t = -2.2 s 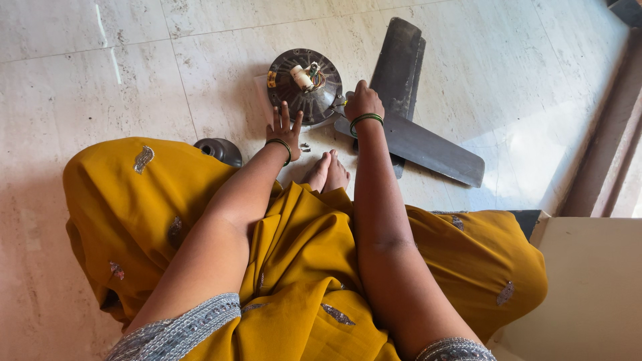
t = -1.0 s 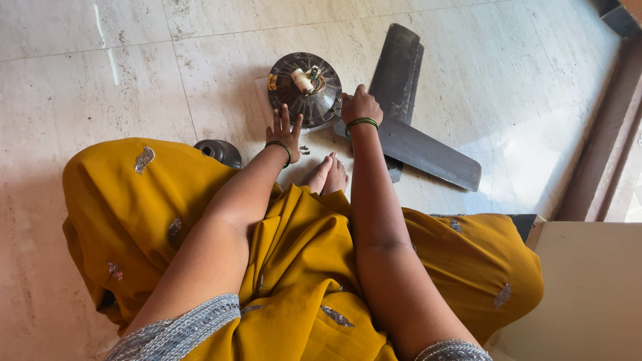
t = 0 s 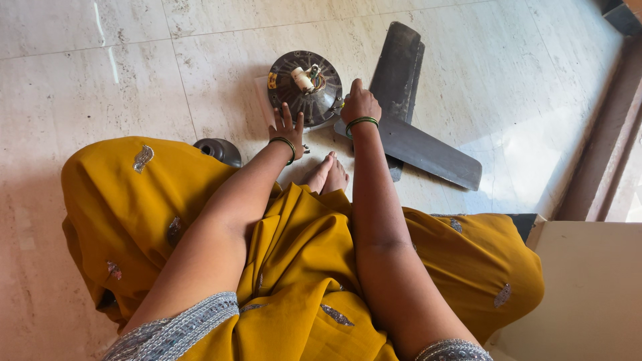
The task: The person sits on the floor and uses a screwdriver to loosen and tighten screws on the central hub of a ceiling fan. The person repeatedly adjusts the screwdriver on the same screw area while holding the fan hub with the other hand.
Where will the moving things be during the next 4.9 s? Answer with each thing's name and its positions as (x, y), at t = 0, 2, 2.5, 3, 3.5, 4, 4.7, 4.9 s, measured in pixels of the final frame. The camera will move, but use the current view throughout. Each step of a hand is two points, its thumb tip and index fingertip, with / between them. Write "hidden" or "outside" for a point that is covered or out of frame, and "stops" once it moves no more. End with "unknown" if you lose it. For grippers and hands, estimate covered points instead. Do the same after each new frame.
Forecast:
left hand: (301, 149)/(299, 111) outside (344, 135)/(337, 116) (311, 150)/(307, 119) stops
right hand: (348, 99)/(356, 92) (345, 98)/(352, 93) (346, 90)/(361, 84) (355, 88)/(363, 87) (349, 91)/(366, 82) (352, 95)/(360, 89) (353, 96)/(364, 91) (352, 98)/(358, 92)

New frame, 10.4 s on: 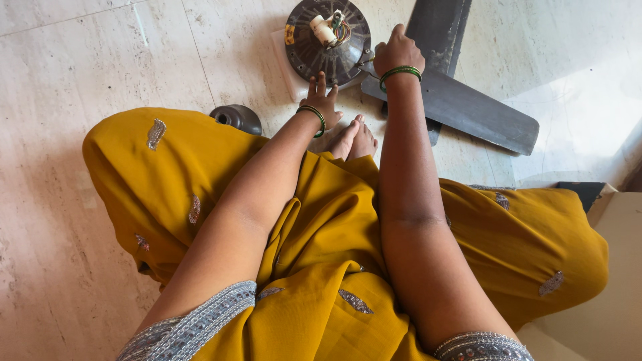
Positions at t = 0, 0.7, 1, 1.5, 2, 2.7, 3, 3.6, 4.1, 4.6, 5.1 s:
right hand: (383, 44)/(398, 37) (383, 52)/(389, 44) (388, 58)/(385, 44) (378, 46)/(391, 34) (382, 47)/(397, 39) (381, 49)/(386, 39) (374, 50)/(391, 34) (381, 48)/(384, 41) (381, 49)/(381, 37) (371, 45)/(388, 40) (378, 47)/(382, 42)

